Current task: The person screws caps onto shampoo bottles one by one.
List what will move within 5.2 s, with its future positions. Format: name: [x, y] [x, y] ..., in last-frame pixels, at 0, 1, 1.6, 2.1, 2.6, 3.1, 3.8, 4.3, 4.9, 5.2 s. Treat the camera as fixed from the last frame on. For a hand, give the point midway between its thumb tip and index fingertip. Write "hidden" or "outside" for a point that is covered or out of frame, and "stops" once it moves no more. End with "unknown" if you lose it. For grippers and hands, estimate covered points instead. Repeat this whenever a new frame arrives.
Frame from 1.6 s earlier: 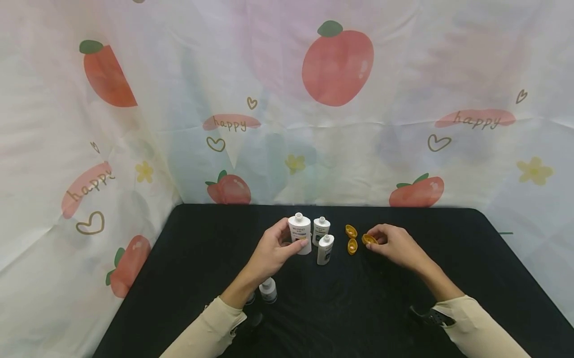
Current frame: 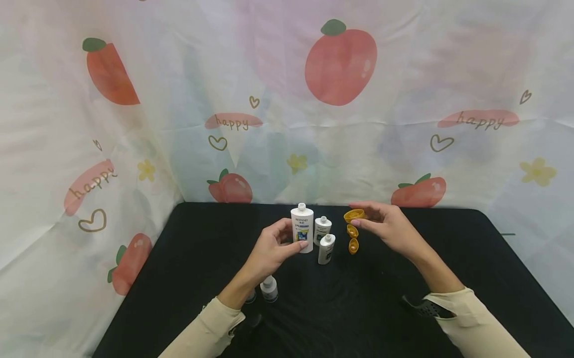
white shampoo bottle: [302, 229] [314, 231] [318, 231] [318, 231] [317, 229] [318, 229] [315, 229] stops
golden oval bottle cap: [354, 215] [343, 206] [334, 201] [323, 205] [320, 207] [322, 205] [319, 207] [322, 211] [320, 213] [317, 209]
left hand: [316, 234] [324, 235] [328, 236] [328, 236] [328, 236] [330, 234] [325, 234] stops
right hand: [361, 215] [351, 205] [344, 205] [335, 206] [330, 210] [330, 208] [334, 208] [337, 216] [332, 214] [335, 210]

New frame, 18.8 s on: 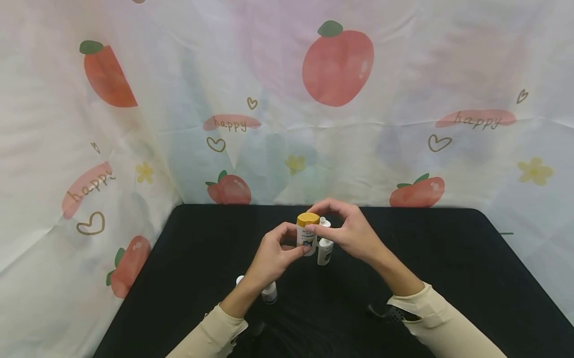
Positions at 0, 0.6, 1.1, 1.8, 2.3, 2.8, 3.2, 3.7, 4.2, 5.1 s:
white shampoo bottle: [306, 239] [306, 243] [306, 248] [304, 256] [302, 270] [297, 277] [294, 282] [294, 287] stops
golden oval bottle cap: [308, 219] [307, 223] [306, 228] [304, 239] [300, 253] [297, 261] [296, 268] [294, 270] stops
left hand: [318, 240] [318, 244] [317, 241] [315, 248] [312, 259] [308, 268] [306, 275] [305, 278] [304, 280] [310, 280]
right hand: [319, 222] [319, 225] [316, 230] [314, 240] [310, 251] [306, 260] [305, 267] stops

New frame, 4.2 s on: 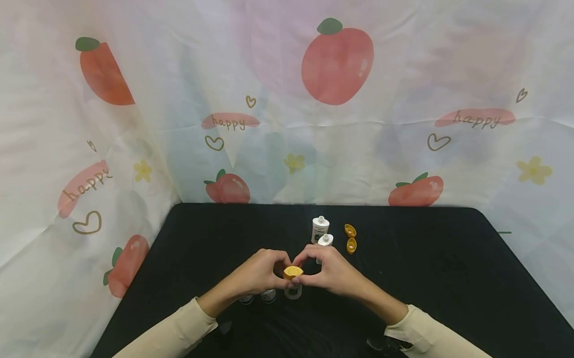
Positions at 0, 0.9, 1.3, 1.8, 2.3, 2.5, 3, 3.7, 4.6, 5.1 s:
left hand: [303, 279] [309, 279] [314, 265] [319, 247] [321, 243] [323, 241] [332, 240] [333, 243] [336, 244] [338, 242]
right hand: [304, 272] [307, 270] [318, 258] [338, 241] [351, 236] [353, 236] [354, 240] [357, 243] stops

